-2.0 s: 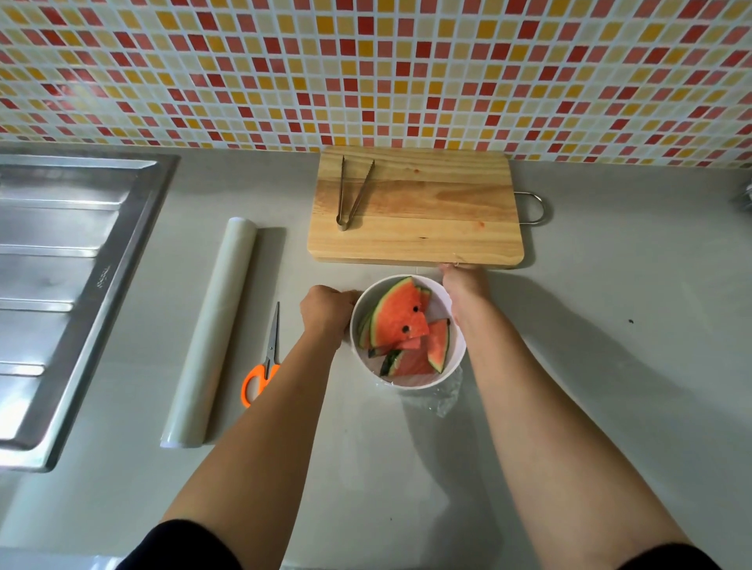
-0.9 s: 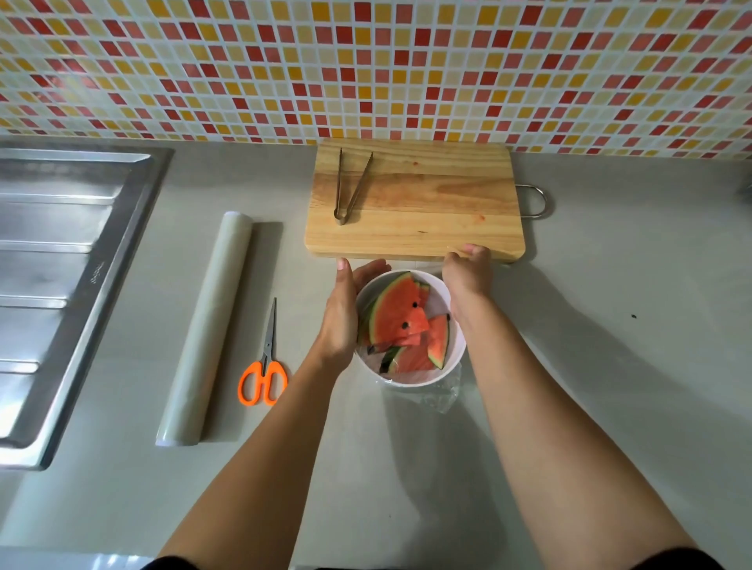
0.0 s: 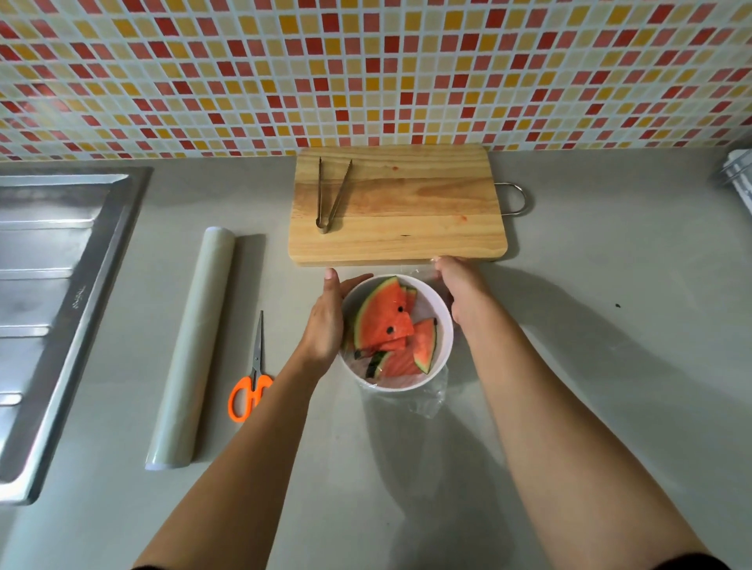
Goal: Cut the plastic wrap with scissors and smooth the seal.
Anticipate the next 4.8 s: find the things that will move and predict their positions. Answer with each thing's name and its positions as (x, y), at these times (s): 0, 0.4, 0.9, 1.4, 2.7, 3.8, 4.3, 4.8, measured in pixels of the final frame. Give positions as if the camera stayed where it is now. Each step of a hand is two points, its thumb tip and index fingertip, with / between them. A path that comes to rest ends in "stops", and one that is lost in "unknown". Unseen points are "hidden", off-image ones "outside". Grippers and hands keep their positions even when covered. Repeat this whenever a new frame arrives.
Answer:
left hand: (329, 267)/(374, 274) (333, 270)/(373, 281) (334, 269)/(372, 282) (323, 269)/(369, 274) (308, 275)/(363, 279) (334, 273)/(371, 267) (308, 271)/(339, 262) (286, 301)/(326, 301)
right hand: (435, 262)/(429, 264) (437, 279)/(433, 279) (437, 236)/(416, 274) (435, 254)/(384, 262) (484, 280)/(458, 269) (470, 291)/(443, 281) (537, 310)/(499, 279) (488, 265)/(473, 271)

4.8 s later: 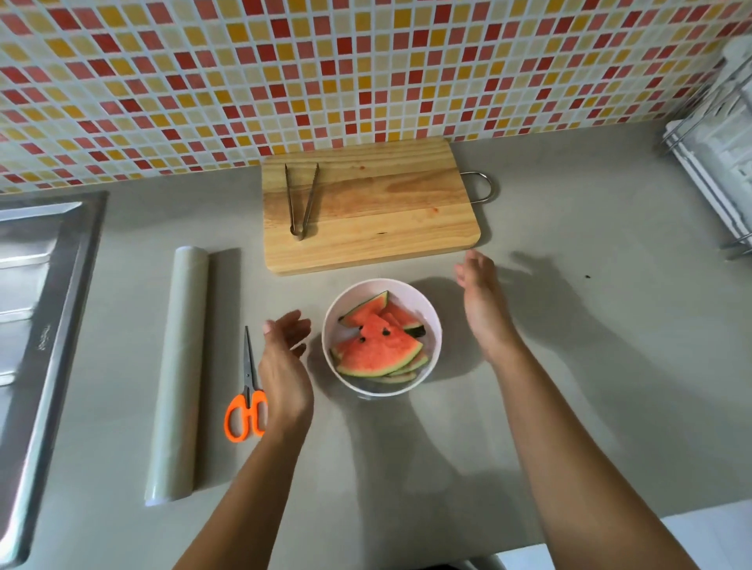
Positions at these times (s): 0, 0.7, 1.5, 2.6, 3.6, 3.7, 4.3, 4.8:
left hand: (271, 314)/(311, 308) (362, 286)/(366, 285) (359, 262)/(360, 288) (358, 271)/(349, 292) (359, 279)/(353, 293) (360, 279)/(353, 292) (278, 281)/(317, 262) (308, 296)/(331, 274)
right hand: (465, 254)/(451, 261) (405, 293)/(393, 283) (386, 267)/(388, 278) (384, 275)/(396, 277) (396, 261)/(402, 275) (398, 242)/(400, 275) (463, 243)/(418, 233) (428, 251)/(392, 244)

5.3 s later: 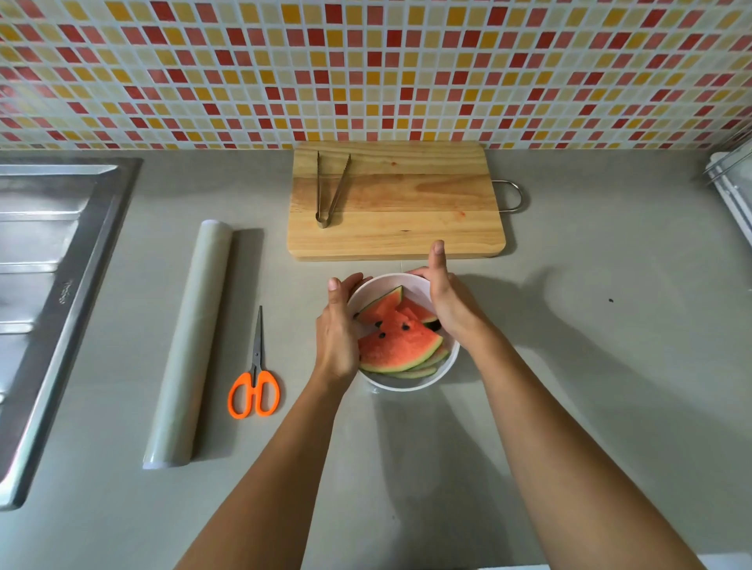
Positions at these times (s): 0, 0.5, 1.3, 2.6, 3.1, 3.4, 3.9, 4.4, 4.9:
white bowl of watermelon slices: (402, 331) (399, 332) (399, 335) (398, 329) (397, 328) (390, 323) (391, 317) stops
sheet of clear plastic wrap: (402, 331) (399, 332) (399, 335) (398, 330) (397, 329) (390, 324) (391, 318) stops
left hand: (332, 278)/(370, 271) (327, 286)/(360, 273) (331, 282)/(378, 285) (288, 311)/(324, 295) (311, 291)/(341, 280) (302, 283)/(339, 279) (290, 282)/(327, 280) (324, 287)/(355, 277) (324, 297)/(354, 284)
right hand: (432, 240)/(404, 290) (458, 246)/(403, 263) (428, 236)/(426, 295) (528, 318)/(480, 295) (515, 324)/(478, 316) (508, 319)/(469, 312) (518, 298)/(479, 289) (490, 265)/(427, 261) (479, 249)/(453, 269)

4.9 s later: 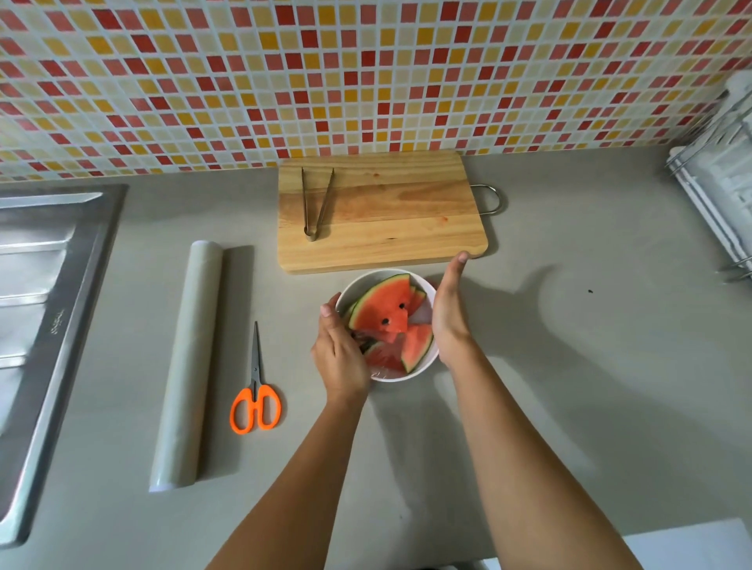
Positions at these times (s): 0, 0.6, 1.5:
left hand: (318, 308)/(347, 293) (313, 299)/(348, 288) (330, 338)/(355, 322)
right hand: (463, 252)/(440, 273) (443, 249)/(415, 290) (394, 373)/(421, 316)

